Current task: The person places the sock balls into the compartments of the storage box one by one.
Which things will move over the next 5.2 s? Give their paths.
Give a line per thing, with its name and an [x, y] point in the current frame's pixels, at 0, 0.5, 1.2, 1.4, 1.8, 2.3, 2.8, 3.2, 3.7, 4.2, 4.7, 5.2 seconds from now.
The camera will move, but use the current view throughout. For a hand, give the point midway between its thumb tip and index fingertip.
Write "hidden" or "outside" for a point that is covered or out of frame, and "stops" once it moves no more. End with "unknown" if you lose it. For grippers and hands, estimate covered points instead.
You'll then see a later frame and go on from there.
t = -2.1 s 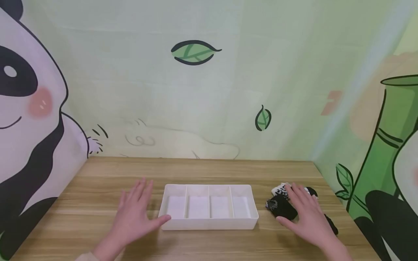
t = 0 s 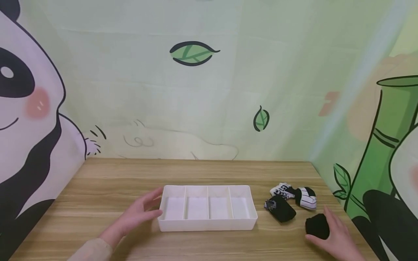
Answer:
plain black sock ball: [317, 226] [317, 226] [316, 224] [316, 223] [320, 218] [312, 211] [299, 207] [290, 205] [279, 203] [265, 200] [255, 199] [250, 199]
right hand: [305, 212] [306, 216] [305, 215] [305, 213] [307, 207] [299, 202] [286, 199] [279, 197] [268, 194] [255, 192] [246, 192] [242, 192]

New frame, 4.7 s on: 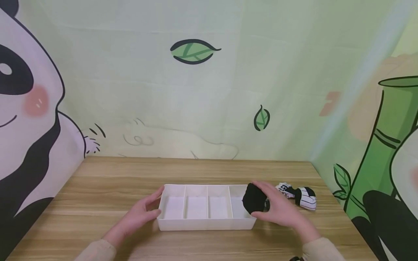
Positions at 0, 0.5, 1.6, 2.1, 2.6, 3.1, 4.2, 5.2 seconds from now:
plain black sock ball: [255, 199] [250, 199] [242, 200] [240, 206] stops
black sock ball with gray patch: [273, 207] [273, 207] [273, 207] [273, 207] [273, 207] [273, 207] [273, 207] [282, 212]
right hand: [246, 191] [242, 192] [235, 193] [235, 192] [241, 192] [250, 192] [264, 198] [267, 204]

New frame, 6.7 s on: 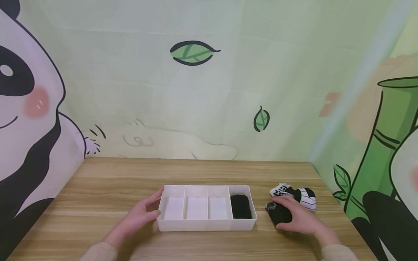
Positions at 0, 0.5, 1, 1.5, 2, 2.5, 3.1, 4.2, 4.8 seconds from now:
black sock ball with gray patch: [279, 213] [279, 213] [279, 212] [281, 206] [277, 199] [265, 195] [250, 196] [227, 198] [220, 199]
right hand: [266, 206] [266, 206] [267, 205] [268, 199] [265, 192] [254, 189] [241, 189] [219, 192] [213, 193]

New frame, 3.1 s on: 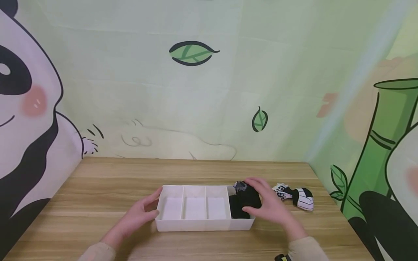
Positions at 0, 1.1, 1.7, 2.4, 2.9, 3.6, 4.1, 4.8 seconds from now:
black sock ball with gray patch: [248, 196] [225, 198] [218, 200] [217, 204] stops
right hand: [239, 189] [218, 192] [212, 193] [212, 191] [216, 192] [234, 190] [249, 189] [269, 186]

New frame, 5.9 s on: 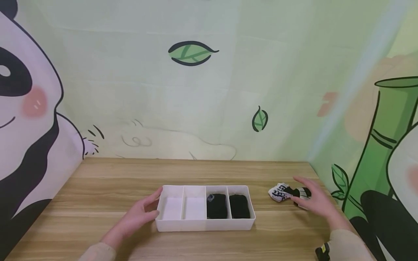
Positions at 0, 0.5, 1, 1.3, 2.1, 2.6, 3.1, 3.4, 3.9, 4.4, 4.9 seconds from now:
white sock ball with black stripes and cuff: [302, 196] [302, 196] [302, 196] [304, 196] [304, 198] [305, 199] [305, 201] [305, 199] [302, 198] [293, 195] [285, 193]
right hand: [284, 183] [288, 185] [288, 187] [288, 188] [291, 191] [291, 192] [292, 193] [292, 192] [290, 191] [282, 189] [274, 189]

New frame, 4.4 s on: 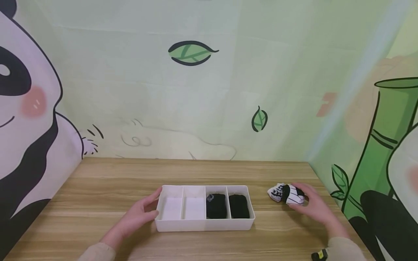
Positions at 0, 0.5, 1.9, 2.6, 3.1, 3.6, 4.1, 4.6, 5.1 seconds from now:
white sock ball with black stripes and cuff: [293, 195] [285, 194] [256, 191] [232, 195] [216, 198] [204, 199] [197, 201] [193, 201] [193, 203]
right hand: [282, 189] [274, 189] [247, 186] [226, 189] [210, 192] [200, 193] [194, 194] [190, 194] [190, 194]

